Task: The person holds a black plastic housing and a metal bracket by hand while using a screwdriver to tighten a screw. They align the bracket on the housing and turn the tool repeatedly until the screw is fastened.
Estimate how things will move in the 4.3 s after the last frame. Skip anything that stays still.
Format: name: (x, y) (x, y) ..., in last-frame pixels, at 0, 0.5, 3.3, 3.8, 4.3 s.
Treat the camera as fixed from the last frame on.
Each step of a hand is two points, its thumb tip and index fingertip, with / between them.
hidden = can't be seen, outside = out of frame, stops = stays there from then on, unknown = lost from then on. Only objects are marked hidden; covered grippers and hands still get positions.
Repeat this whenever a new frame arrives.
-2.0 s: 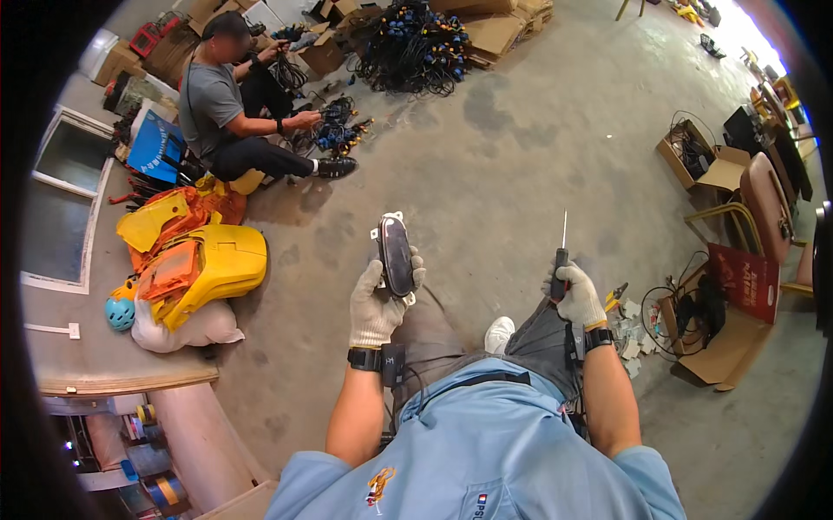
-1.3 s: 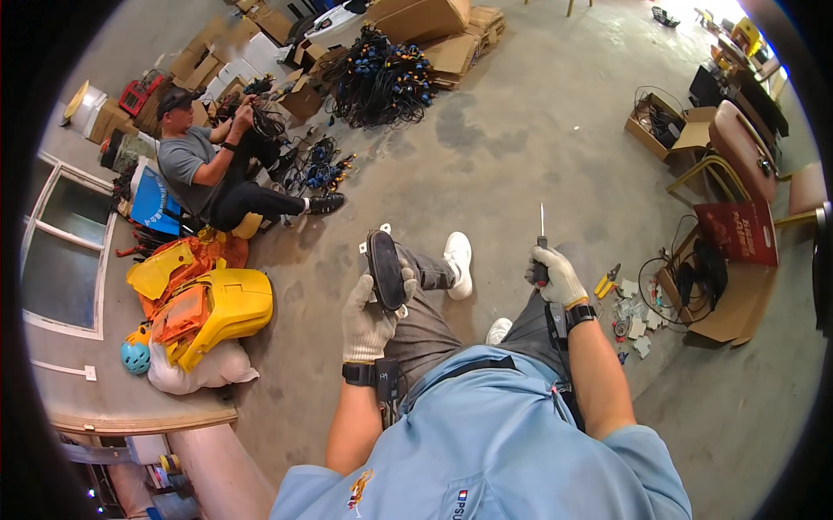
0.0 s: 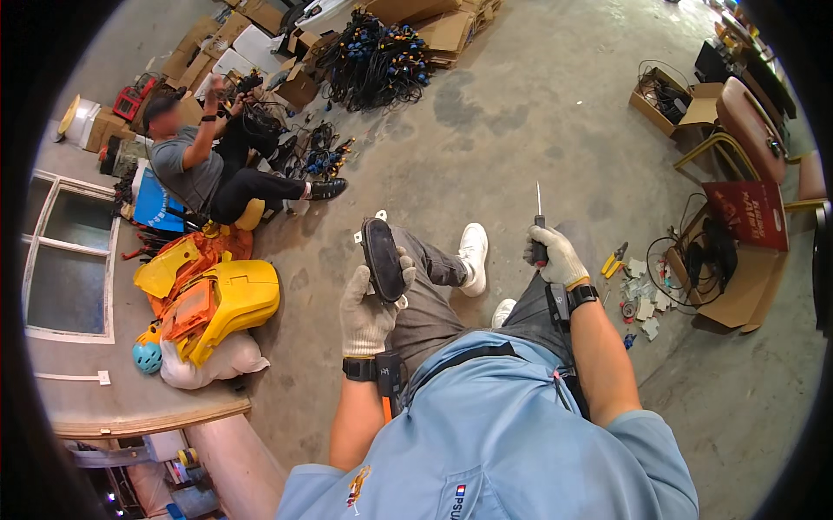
black plastic housing with metal bracket: (381, 260) (395, 253) (453, 260) stops
screwdriver with black and red handle: (540, 226) (539, 225) hidden hidden (769, 160)
left hand: (359, 269)/(395, 250) (367, 261)/(406, 248) (449, 249)/(459, 254) (444, 260)/(456, 261) (445, 255)/(457, 259)

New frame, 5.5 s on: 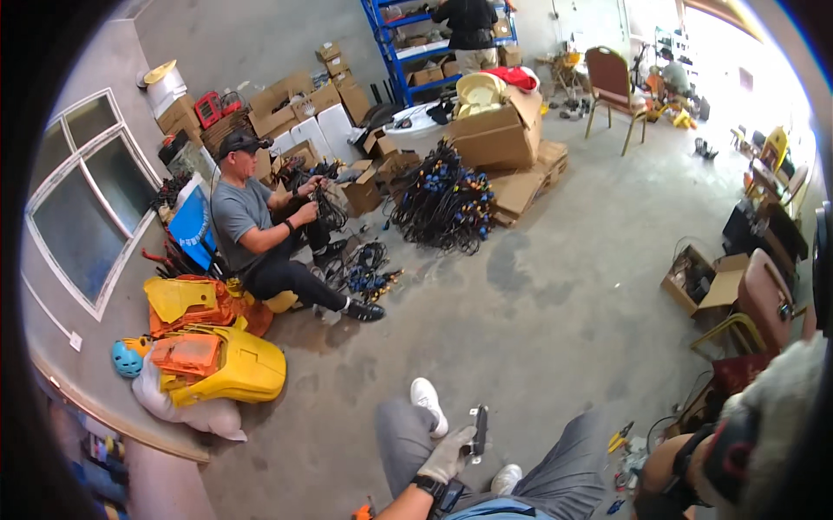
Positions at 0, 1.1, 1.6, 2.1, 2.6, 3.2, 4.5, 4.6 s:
screwdriver with black and red handle: (731, 455) (529, 434) (513, 447) (514, 460) (510, 461) (509, 469) hidden hidden

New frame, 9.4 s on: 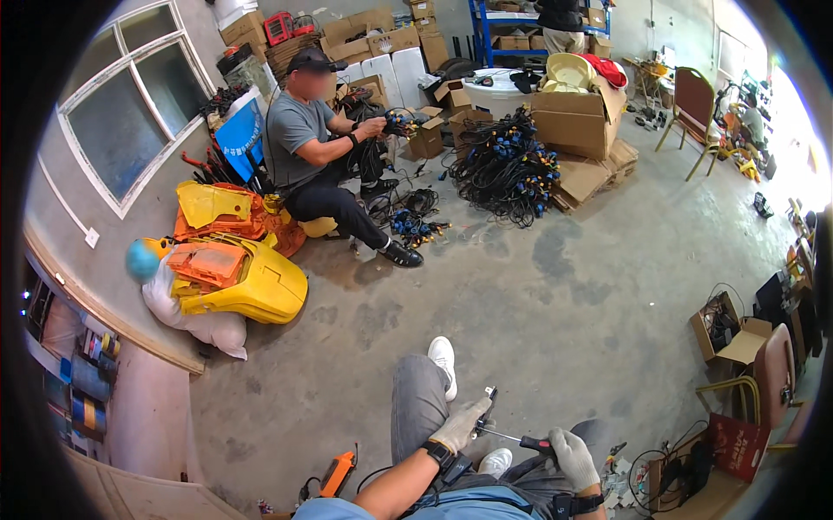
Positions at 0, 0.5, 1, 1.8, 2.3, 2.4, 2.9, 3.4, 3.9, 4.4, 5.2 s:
black plastic housing with metal bracket: (483, 412) (483, 413) (483, 414) (483, 414) (481, 410) (484, 412) (482, 412) (483, 412) (488, 412) (498, 410) (501, 407)
screwdriver with black and red handle: (525, 442) (525, 440) (524, 440) (525, 440) (525, 437) (528, 436) (528, 435) (530, 437) (542, 430) (513, 426) (515, 427)
left hand: (487, 400)/(491, 410) (488, 402)/(491, 410) (488, 400)/(490, 410) (488, 404)/(491, 413) (486, 400)/(488, 406) (487, 400)/(489, 408) (486, 399)/(489, 406) (484, 397)/(488, 408) (490, 405)/(496, 413) (504, 404)/(507, 411) (505, 407)/(506, 410)
right hand: (548, 443)/(547, 444) (555, 436)/(550, 437) (554, 437)/(551, 432) (552, 442)/(554, 434) (556, 436)/(553, 432) (559, 436)/(556, 431) (555, 436)/(557, 423) (561, 431)/(551, 434) (528, 442)/(525, 437) (497, 426)/(495, 437) (498, 428)/(492, 431)

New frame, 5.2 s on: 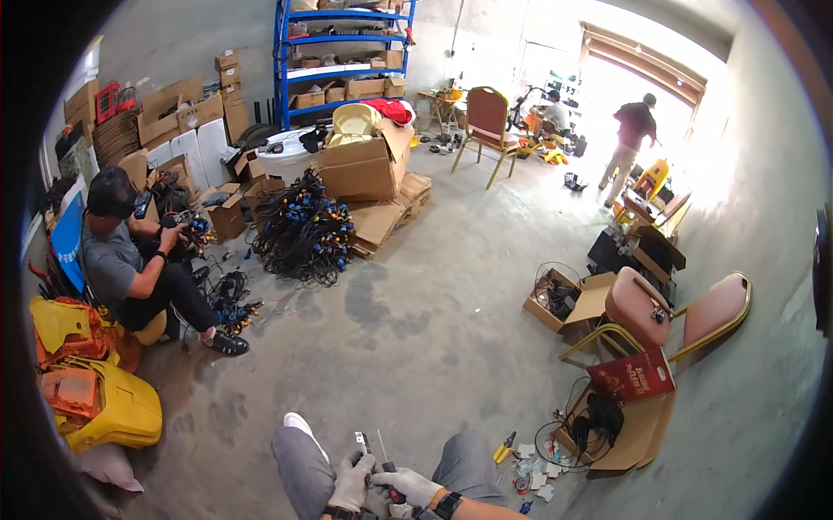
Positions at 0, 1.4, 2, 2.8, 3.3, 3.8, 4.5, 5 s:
black plastic housing with metal bracket: (366, 458) (363, 458) (360, 457) (361, 457) (378, 456) (376, 455) (365, 465) (382, 462)
screwdriver with black and red handle: (389, 469) (386, 469) (386, 470) (385, 470) (392, 465) (396, 469) (400, 451) (414, 450)
left hand: (369, 456)/(372, 458) (368, 457)/(370, 457) (365, 456)/(366, 455) (367, 455)/(367, 452) (382, 455)/(371, 450) (382, 453)/(372, 449) (364, 453)/(374, 458) (350, 449)/(373, 453)
right hand: (374, 476)/(371, 481) (371, 479)/(368, 479) (373, 480)/(371, 481) (374, 477)/(370, 482) (383, 477)/(386, 482) (385, 475)/(384, 480) (388, 461)/(390, 464) (396, 462)/(389, 451)

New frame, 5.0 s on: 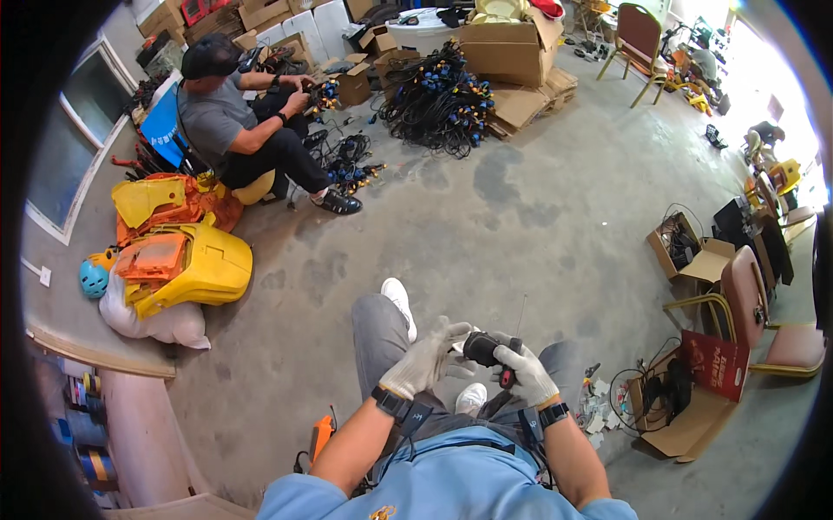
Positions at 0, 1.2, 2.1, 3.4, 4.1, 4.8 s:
black plastic housing with metal bracket: (480, 348) (436, 322) (434, 329) (435, 336) (434, 341) (462, 321)
left hand: (455, 325)/(475, 336) (456, 326)/(451, 302) (451, 323)/(451, 309) (454, 326)/(453, 309) (450, 325)/(449, 310) (468, 332)/(466, 323)
right hand: (495, 352)/(490, 339) (521, 357)/(524, 331) (534, 364)/(523, 346) (547, 348)/(541, 341) (542, 355)/(534, 349) (540, 345)/(528, 351)

